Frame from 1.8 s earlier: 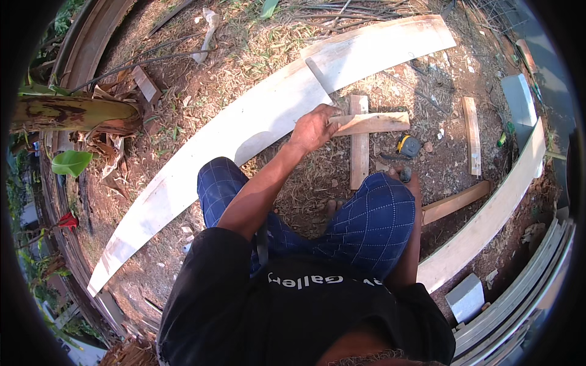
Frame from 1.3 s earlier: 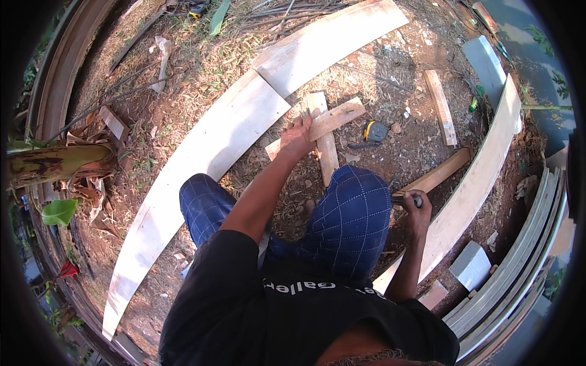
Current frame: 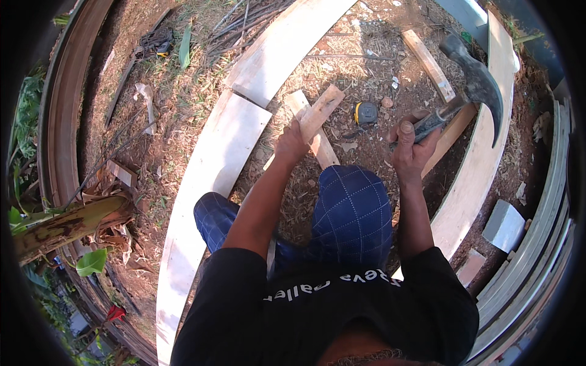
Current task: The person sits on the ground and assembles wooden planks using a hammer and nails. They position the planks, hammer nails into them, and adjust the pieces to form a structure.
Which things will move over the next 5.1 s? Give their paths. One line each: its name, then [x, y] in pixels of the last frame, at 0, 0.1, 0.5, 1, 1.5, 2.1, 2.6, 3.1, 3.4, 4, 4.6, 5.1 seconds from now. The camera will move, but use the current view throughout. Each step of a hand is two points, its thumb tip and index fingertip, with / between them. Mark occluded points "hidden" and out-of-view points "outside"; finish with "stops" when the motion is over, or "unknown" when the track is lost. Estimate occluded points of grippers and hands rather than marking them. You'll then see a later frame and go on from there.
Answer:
claw hammer with dark grip: [452, 107] [456, 152] [456, 108] [475, 102] [486, 85] [524, 150] [523, 145] [510, 128] [349, 132] [357, 134] [366, 145] [376, 152]
short wooden plank with protruding nails: [305, 127] [306, 127] [304, 126] [305, 126] [304, 127] [306, 127] [307, 128] [307, 127] [312, 124] [310, 125] [302, 111] [306, 117]
left hand: [309, 144]/[294, 123] [310, 144]/[295, 123] [306, 146]/[292, 127] [306, 146]/[292, 127] [306, 144]/[291, 125] [310, 142]/[293, 125] [309, 144]/[292, 128] [311, 142]/[294, 125] [315, 140]/[299, 122] [314, 143]/[296, 125] [307, 131]/[280, 109] [304, 126]/[311, 104]
right hand: [399, 125]/[404, 114] [393, 132]/[401, 122] [405, 124]/[414, 116] [429, 113]/[436, 105] [441, 99]/[446, 94] [483, 124]/[484, 113] [472, 117]/[466, 117] [447, 127]/[452, 111] [350, 157]/[358, 153] [350, 164]/[357, 159] [364, 182]/[367, 178] [373, 182]/[373, 178]

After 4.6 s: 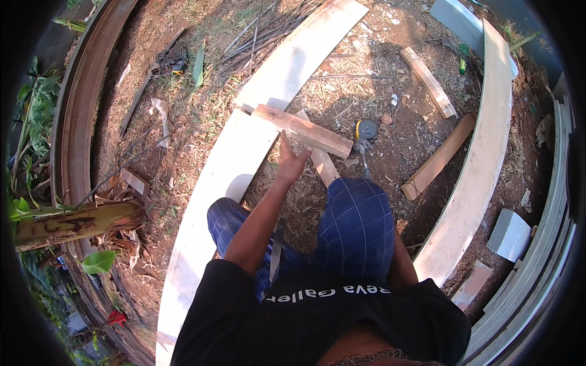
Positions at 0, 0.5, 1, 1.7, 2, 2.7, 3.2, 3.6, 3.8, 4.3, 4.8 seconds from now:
claw hammer with dark grip: [365, 162] [374, 168] [410, 115] [411, 61] [347, 130] [362, 91] [361, 100] [353, 132] [369, 67] [360, 107] [355, 136]
short wooden plank with protruding nails: [303, 131] [308, 136] [300, 154] [301, 155] [305, 153] [297, 155] [299, 153] [304, 151] [298, 154] stops
left hand: [308, 150]/[284, 130] [306, 145]/[312, 124] [306, 168]/[295, 146] [307, 165]/[293, 144] [310, 164]/[296, 146] [307, 165]/[290, 147] [311, 161]/[291, 143] [317, 162]/[296, 137] [311, 165]/[292, 140] [314, 162]/[292, 139] [313, 162]/[297, 139]
right hand: [363, 197]/[367, 193] [372, 196]/[373, 193] [400, 148]/[398, 139] [396, 93]/[390, 91] [361, 133]/[365, 134] [369, 114]/[370, 122] [364, 121]/[367, 125] [354, 155]/[361, 152] [375, 101]/[379, 107] [364, 131]/[367, 129] [356, 156]/[364, 148]

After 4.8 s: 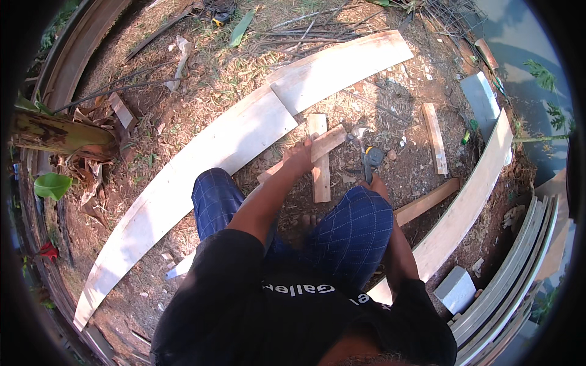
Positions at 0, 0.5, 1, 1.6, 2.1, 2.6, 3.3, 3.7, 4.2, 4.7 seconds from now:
claw hammer with dark grip: [363, 157] [352, 157] hidden hidden hidden hidden hidden hidden [343, 187] [360, 193]
short wooden plank with protruding nails: [304, 154] [302, 152] [318, 146] [285, 149] [307, 168] [316, 168] [318, 166] [331, 160] stops
short pinkish wooden plank: [320, 158] [320, 158] [320, 158] [317, 157] [357, 136] [315, 163] [302, 125] [330, 140] [342, 135] [336, 136]
yellow and black tape measure: [374, 156] [374, 156] [374, 156] [374, 156] [371, 153] [369, 150] [384, 146] stops
left hand: [312, 166]/[305, 138] [310, 164]/[304, 137] [321, 154]/[311, 132] [290, 144]/[286, 133] [311, 158]/[299, 153] [284, 164]/[286, 150] [271, 149]/[257, 127] [295, 153]/[293, 133] [312, 145]/[311, 134] [311, 140]/[314, 132]
right hand: [359, 175]/[367, 170] [353, 183]/[361, 178] [348, 204]/[352, 199] [312, 174]/[326, 163] [366, 166]/[365, 144] [360, 157]/[363, 139] [307, 169]/[329, 159] [340, 169]/[348, 160] [354, 218]/[359, 208] [366, 201]/[368, 193]

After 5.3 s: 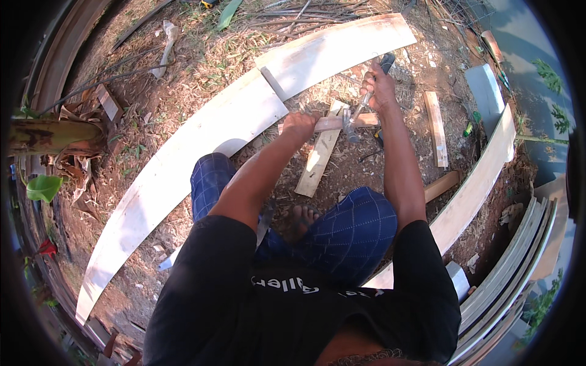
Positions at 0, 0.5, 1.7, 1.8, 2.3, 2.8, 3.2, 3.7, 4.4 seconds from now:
claw hammer with dark grip: [364, 99] [346, 83] [363, 96] [367, 97] [377, 103] [338, 100] [347, 100] [359, 101] [344, 108]
short pinkish wooden plank: [331, 123] [323, 125] [332, 130] [334, 131] stops
left hand: [309, 125]/[314, 114] [309, 127]/[313, 118] [334, 138]/[331, 129] [336, 139]/[334, 131] [337, 142]/[334, 132] [328, 89]/[324, 86] [342, 102]/[338, 100] [344, 100]/[339, 98] [343, 97]/[339, 94]
right hand: [374, 59]/[371, 70] [334, 45]/[336, 57] [362, 42]/[363, 50] [370, 48]/[371, 55] [392, 53]/[385, 63] [336, 36]/[329, 50] [344, 42]/[334, 61] [362, 55]/[355, 67] [337, 49]/[336, 50]

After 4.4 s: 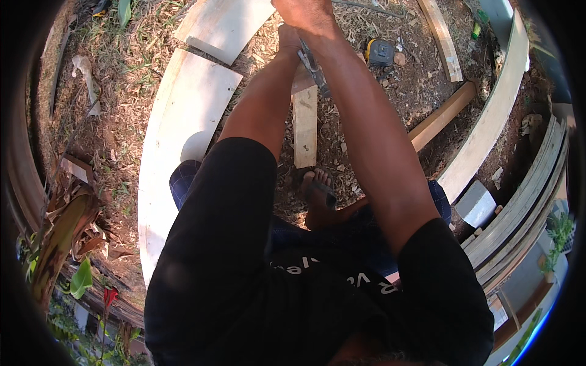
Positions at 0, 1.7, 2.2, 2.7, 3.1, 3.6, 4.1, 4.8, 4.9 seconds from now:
claw hammer with dark grip: [309, 53] [336, 53] [337, 74] [318, 61] [329, 62] [338, 63] [327, 55] [394, 190] [385, 181]
short pinkish wooden plank: [303, 81] [303, 81] [303, 81] [303, 81] [303, 81] [303, 81] [303, 81] [303, 81] [316, 105]
left hand: [308, 21]/[303, 18] [326, 43]/[317, 37] [333, 33]/[327, 35] [333, 27]/[325, 20] [326, 41]/[319, 21] [316, 41]/[317, 25] [322, 45]/[324, 27] [325, 68]/[318, 38] [301, 114]/[304, 79]
right hand: outside outside outside outside/[306, 6] outside/[310, 4] [344, 27]/[337, 44] [320, 49]/[316, 76] [426, 165]/[412, 193] [391, 148]/[382, 172]

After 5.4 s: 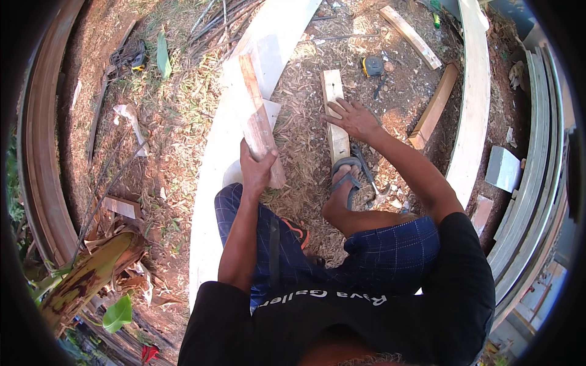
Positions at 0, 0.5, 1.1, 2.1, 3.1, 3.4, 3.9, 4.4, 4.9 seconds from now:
claw hammer with dark grip: [368, 174] [368, 174] [368, 174] hidden [363, 162] [393, 139] [351, 72] [352, 69] [360, 59]
short wooden plank with protruding nails: [336, 117] [368, 100] [319, 115] [334, 120] [330, 108] stops
short pinkish wooden plank: [262, 124] [264, 111] [289, 116] [296, 117] [316, 99] [319, 98] stops
left hand: [276, 149]/[260, 133] [281, 141]/[262, 123] [291, 150]/[271, 124] [294, 152]/[279, 123] [308, 119]/[311, 91] [305, 116]/[310, 87] [306, 118]/[308, 89] [305, 118]/[308, 89] [310, 114]/[308, 87]
right hand: [344, 124]/[330, 115] [372, 113]/[375, 93] [323, 129]/[339, 108] [336, 149]/[351, 137] [362, 165]/[371, 154] [400, 120]/[400, 120] [352, 37]/[353, 53] [341, 35]/[346, 50] [366, 27]/[352, 44]

